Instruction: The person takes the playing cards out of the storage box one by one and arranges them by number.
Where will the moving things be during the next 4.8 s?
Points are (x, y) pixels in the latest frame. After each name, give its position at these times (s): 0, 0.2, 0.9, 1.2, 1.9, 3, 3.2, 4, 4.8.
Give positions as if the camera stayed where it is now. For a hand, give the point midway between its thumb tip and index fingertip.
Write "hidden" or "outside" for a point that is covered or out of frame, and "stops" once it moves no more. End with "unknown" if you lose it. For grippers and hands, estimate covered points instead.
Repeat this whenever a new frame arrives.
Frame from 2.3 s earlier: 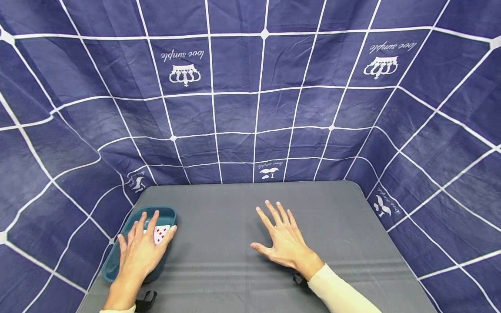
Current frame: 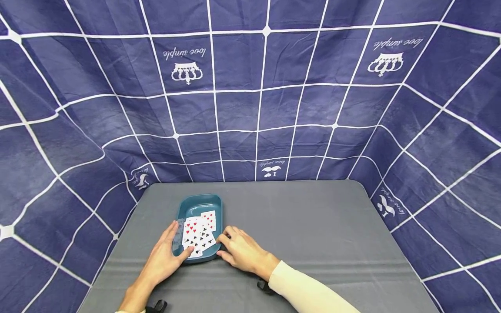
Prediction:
teal plastic storage box: (198, 228) (205, 226) (233, 225) (246, 225) stops
eight of spades card: (193, 246) (199, 245) (226, 244) (238, 245) (241, 245) (239, 246) (238, 245) (239, 241) (265, 227)
seven of hearts card: (192, 227) (199, 225) (226, 223) (236, 224) (238, 228) stops
left hand: (179, 238) (185, 238) (215, 238) (227, 239) (231, 241) stops
right hand: (212, 251) (219, 253) (248, 255) (260, 252) (255, 237) (235, 246) (235, 246) (236, 244) (262, 232)

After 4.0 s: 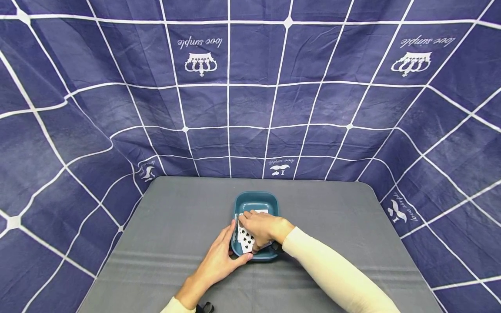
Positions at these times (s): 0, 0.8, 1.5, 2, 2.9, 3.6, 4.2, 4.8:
eight of spades card: (247, 240) (276, 228) (299, 248) (296, 252) (296, 258) stops
right hand: (244, 243) (271, 233) (294, 256) (290, 262) (286, 244) (261, 224) (241, 229) (240, 236)

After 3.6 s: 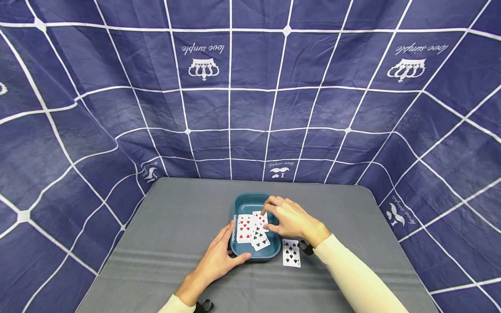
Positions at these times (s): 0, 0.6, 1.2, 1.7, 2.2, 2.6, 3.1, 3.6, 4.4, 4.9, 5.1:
seven of hearts card: (245, 228) (245, 228) (245, 229) (244, 230) (243, 227) (248, 223) (259, 217) (271, 213) (285, 212) (289, 215) (289, 218)
right hand: (260, 225) (241, 229) (239, 237) (239, 236) (238, 231) (243, 227) (255, 226) (268, 222) (283, 221) (287, 224) (287, 227)

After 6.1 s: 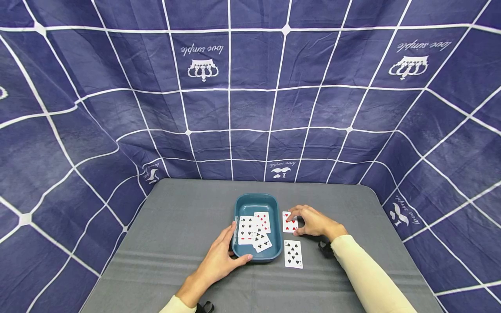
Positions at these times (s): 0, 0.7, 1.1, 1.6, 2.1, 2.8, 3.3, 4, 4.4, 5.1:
right hand: (288, 231) (289, 231) (287, 228) (282, 217) (263, 214) (243, 226) (239, 232) (239, 232) (239, 234) (239, 229)

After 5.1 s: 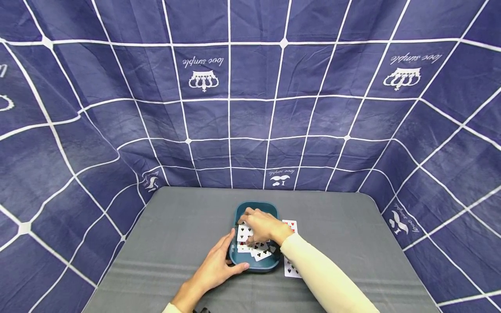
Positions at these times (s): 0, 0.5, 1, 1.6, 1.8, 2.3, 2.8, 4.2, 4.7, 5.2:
six of spades card: (246, 233) (251, 223) (260, 216) (271, 210) (273, 209) (279, 206) (283, 205) (288, 207) stops
right hand: (238, 237) (246, 231) (257, 225) (267, 217) (270, 216) (275, 213) (280, 212) (284, 213) stops

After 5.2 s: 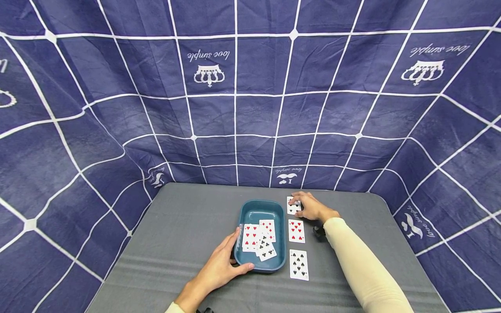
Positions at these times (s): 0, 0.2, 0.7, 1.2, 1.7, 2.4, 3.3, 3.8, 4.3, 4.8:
six of hearts card: (250, 237) (250, 237) (250, 237) (250, 237) (250, 237) (250, 237) (250, 238) (252, 233) (257, 228) (265, 223)
right hand: (291, 212) (290, 211) (290, 206) (282, 203) (266, 208) (245, 232) (243, 243) (245, 236) (248, 232) (256, 226)

